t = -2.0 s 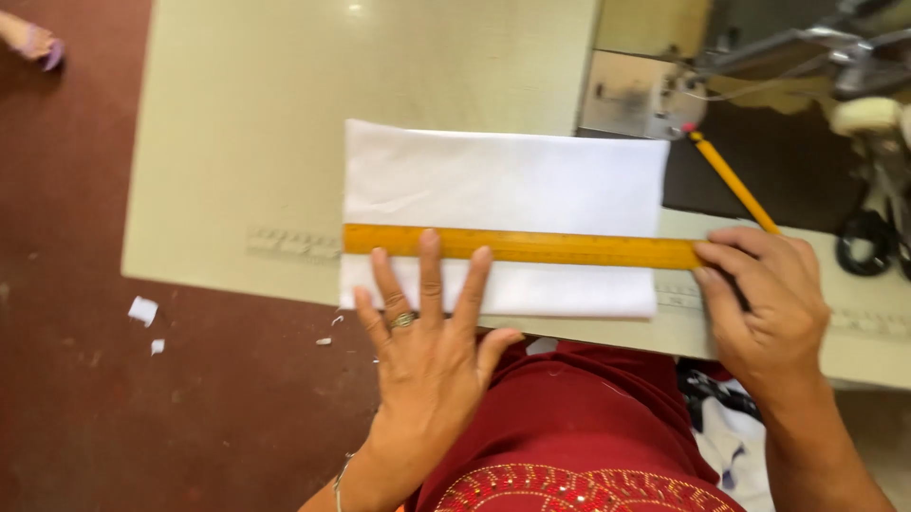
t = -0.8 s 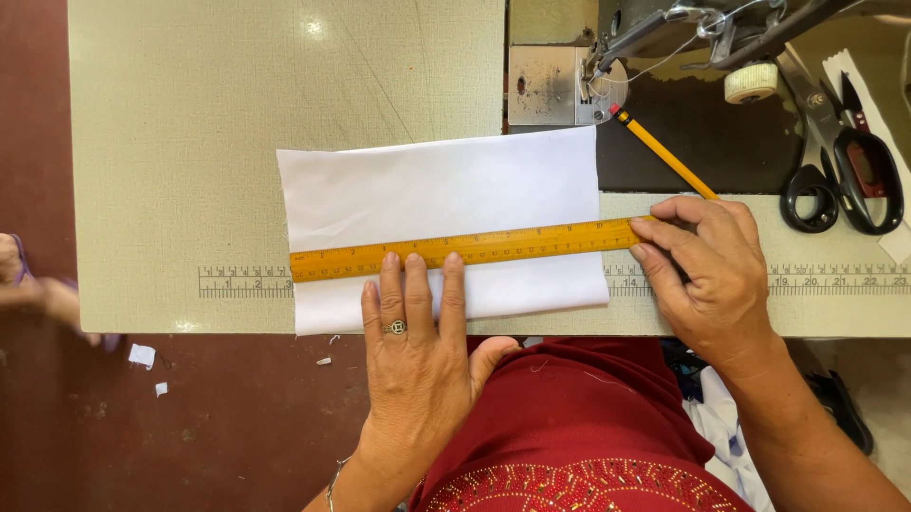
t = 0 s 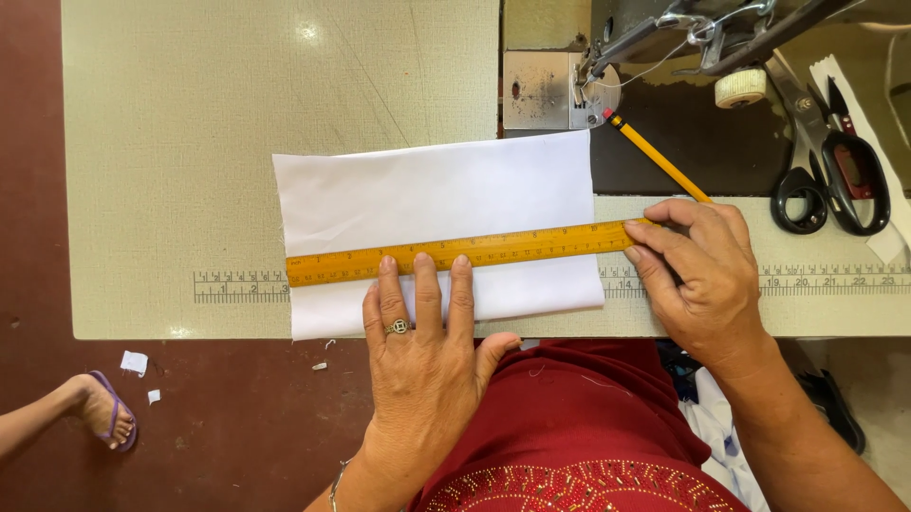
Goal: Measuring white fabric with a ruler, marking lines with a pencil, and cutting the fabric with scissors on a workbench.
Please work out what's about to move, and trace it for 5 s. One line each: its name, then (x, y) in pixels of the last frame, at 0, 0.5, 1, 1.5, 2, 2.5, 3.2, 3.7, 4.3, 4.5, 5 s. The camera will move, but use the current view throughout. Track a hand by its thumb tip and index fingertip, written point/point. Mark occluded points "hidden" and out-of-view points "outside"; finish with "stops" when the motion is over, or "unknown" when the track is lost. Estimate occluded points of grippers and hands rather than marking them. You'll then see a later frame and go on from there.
yellow ruler: (477, 252) (478, 251) (476, 252) (476, 252) (463, 253) (459, 256) (475, 249) stops
yellow pencil with pink eraser: (660, 161) (660, 161) (660, 161) (660, 161) (660, 161) (660, 161) (776, 280) (549, 183) stops
right hand: (632, 240)/(632, 226) (631, 240)/(632, 226) (631, 240)/(631, 226) (630, 241)/(630, 226) outside (840, 153)/(833, 136) (720, 278)/(717, 287) (470, 210)/(459, 217) (471, 215)/(463, 225) stops

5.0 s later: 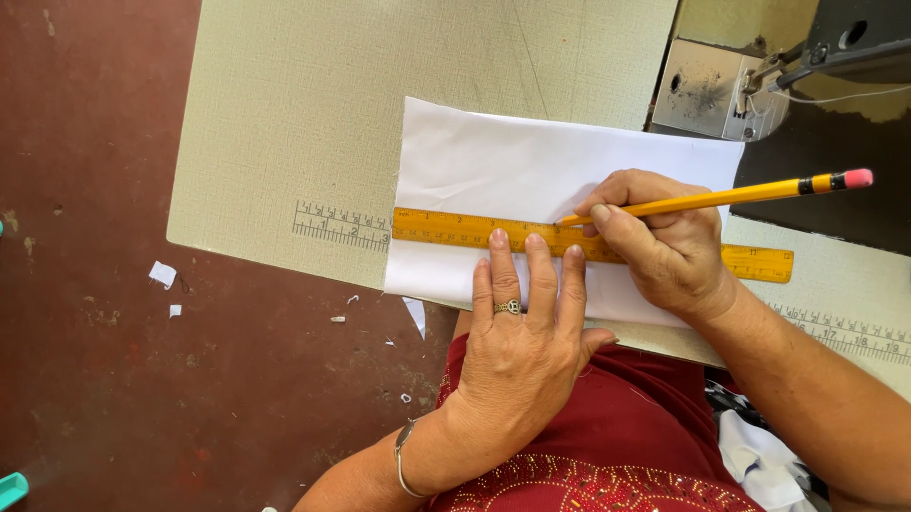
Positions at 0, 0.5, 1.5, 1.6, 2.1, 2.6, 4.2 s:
yellow pencil with pink eraser: (715, 199) (701, 203) (673, 231) (671, 231) (689, 225) (714, 207) outside
left hand: (615, 329)/(573, 251) (621, 328)/(574, 251) (616, 325)/(571, 252) (617, 325)/(571, 252) (613, 328)/(574, 252) (619, 327)/(574, 250) (454, 245)/(449, 212)
right hand: (603, 205)/(584, 214) (594, 207)/(576, 220) (595, 218)/(577, 227) (596, 218)/(579, 229) (585, 219)/(574, 222) (601, 207)/(583, 216) (894, 457)/(895, 457)

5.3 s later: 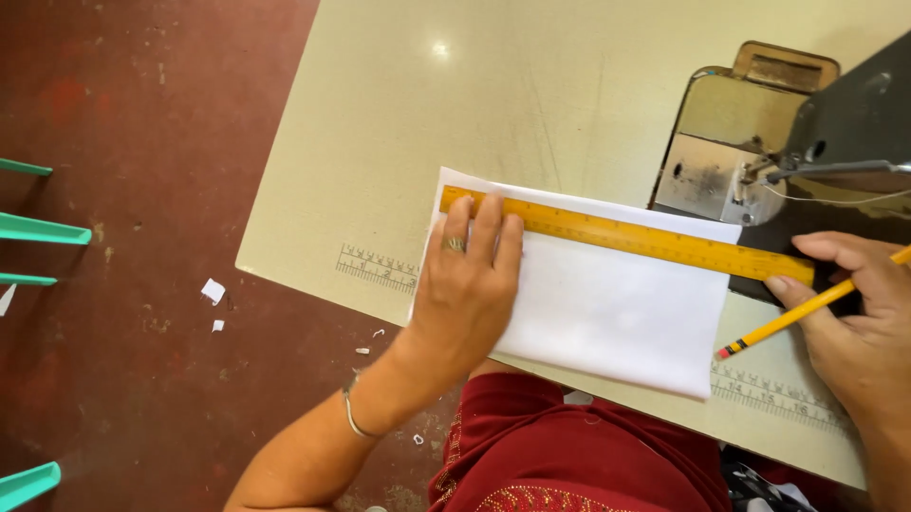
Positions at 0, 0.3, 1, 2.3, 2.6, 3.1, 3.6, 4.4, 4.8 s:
yellow ruler: (618, 235) (621, 232) (617, 227) (611, 221) (605, 222) (604, 221) (605, 223) (691, 266) (732, 268)
yellow pencil with pink eraser: (817, 302) (806, 307) (829, 290) (762, 429) (733, 186) (715, 180) (678, 287) (874, 349) outside
left hand: (491, 235)/(507, 215) (525, 263)/(496, 214) (526, 266)/(499, 206) (522, 261)/(519, 210) (522, 261)/(516, 210) (524, 261)/(516, 211) (525, 262)/(517, 211) (524, 266)/(523, 216) (596, 293)/(597, 245)
right hand: (780, 273)/(804, 244) (782, 272)/(804, 244) (771, 263)/(799, 243) (691, 416)/(690, 336) (619, 193)/(608, 204) (612, 186)/(606, 201) (654, 237)/(647, 227) (821, 325)/(828, 294) (866, 332)/(870, 297)

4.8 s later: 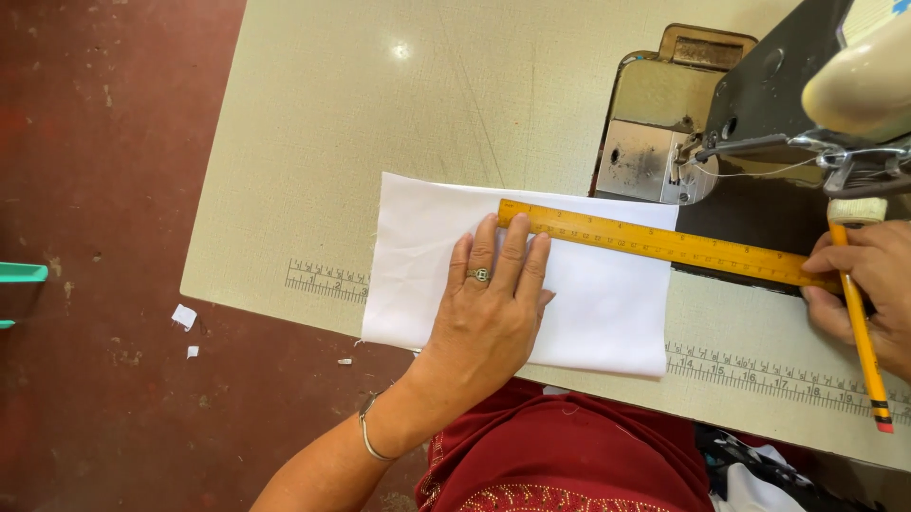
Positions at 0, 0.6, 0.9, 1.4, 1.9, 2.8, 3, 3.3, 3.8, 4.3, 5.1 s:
yellow ruler: (678, 247) (693, 238) (698, 241) (688, 237) (687, 237) (690, 252) (702, 267) (683, 330) (563, 371) (538, 360) (540, 367)
yellow pencil with pink eraser: (858, 320) (874, 318) (875, 322) (862, 314) (862, 312) (887, 362) (892, 436) (878, 476) (748, 448) (710, 439) (708, 445)
left hand: (546, 286)/(541, 238) (547, 295)/(551, 237) (545, 295)/(554, 236) (540, 295)/(551, 237) (541, 295)/(552, 237) (454, 285)/(451, 246) (478, 287)/(473, 227) (469, 283)/(464, 229) (495, 423)/(490, 387) (474, 399)/(459, 361) (447, 397)/(476, 368)
right hand: (810, 297)/(811, 263) (835, 282)/(832, 248) (837, 283)/(836, 252) (836, 277)/(848, 258) (839, 270)/(847, 261) (846, 339)/(841, 306) (841, 399)/(849, 371) (829, 438)/(831, 413) (711, 415)/(708, 397) (676, 395)/(674, 387) (670, 405)/(675, 396)

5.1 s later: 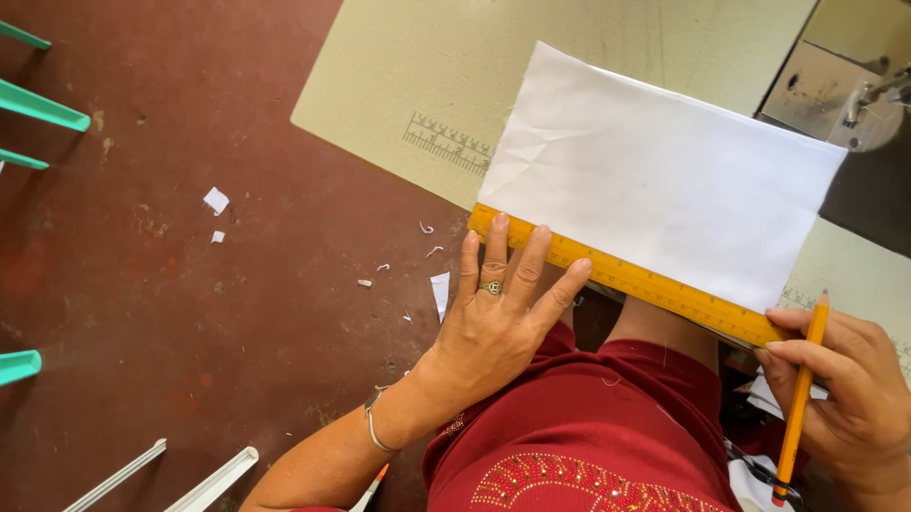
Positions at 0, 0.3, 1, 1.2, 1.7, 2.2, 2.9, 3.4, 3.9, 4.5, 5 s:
yellow ruler: (642, 284) (641, 284) (641, 284) (640, 281) (634, 276) (642, 277) (636, 270) (638, 271) (638, 287) (762, 355) (770, 353)
yellow pencil with pink eraser: (801, 395) (803, 397) (802, 401) (802, 397) (811, 395) (841, 346) (786, 263) (825, 338) (803, 386) outside outside
left hand: (539, 291)/(588, 263) (539, 294)/(589, 267) (551, 294)/(593, 270) (547, 289)/(605, 269) (524, 288)/(613, 268) (556, 291)/(620, 268) (568, 292)/(622, 264) (564, 295)/(624, 266) (564, 296)/(625, 274) (688, 368)/(712, 352) (675, 356)/(696, 333)
right hand: (764, 353)/(777, 343) (769, 351)/(782, 344) (769, 349)/(779, 346) (776, 352)/(774, 344) (784, 345)/(781, 343) (785, 320)/(742, 277) (673, 247)/(653, 255) (733, 271)/(708, 254) (753, 361)/(767, 327) (878, 442)/(891, 401) (889, 431)/(898, 392)

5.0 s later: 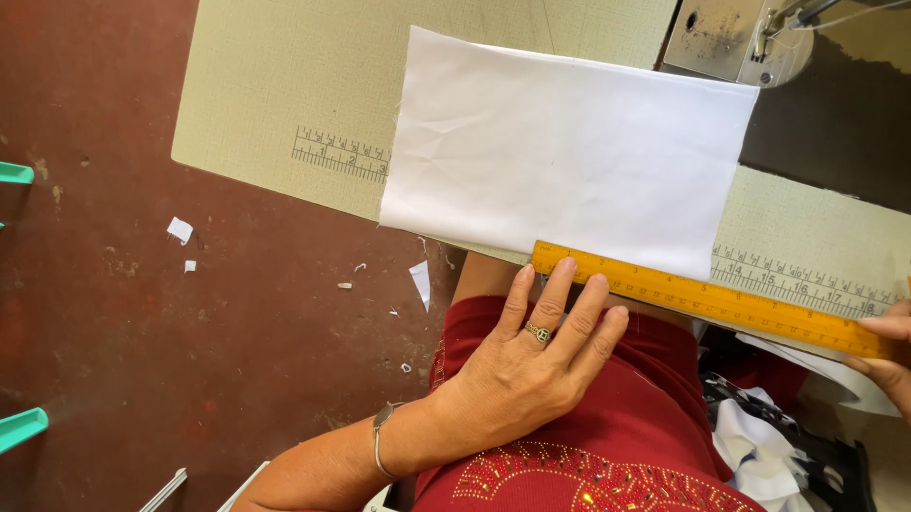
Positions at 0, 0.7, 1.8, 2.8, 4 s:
yellow ruler: (722, 304) (713, 301) (707, 295) (568, 197) (571, 199)
yellow pencil with pink eraser: outside outside outside (667, 363) (610, 91)
folded white fabric: (564, 156) (564, 156) (557, 161) (551, 110) (551, 110)
left hand: (601, 340)/(619, 313) (592, 340)/(620, 311) (529, 198)/(544, 101) (538, 154)/(481, 82) (560, 163)/(487, 81)
right hand: (858, 355)/(863, 316) (854, 350)/(848, 313) (848, 355)/(847, 312) (631, 330)/(643, 291) (575, 80)/(548, 50)

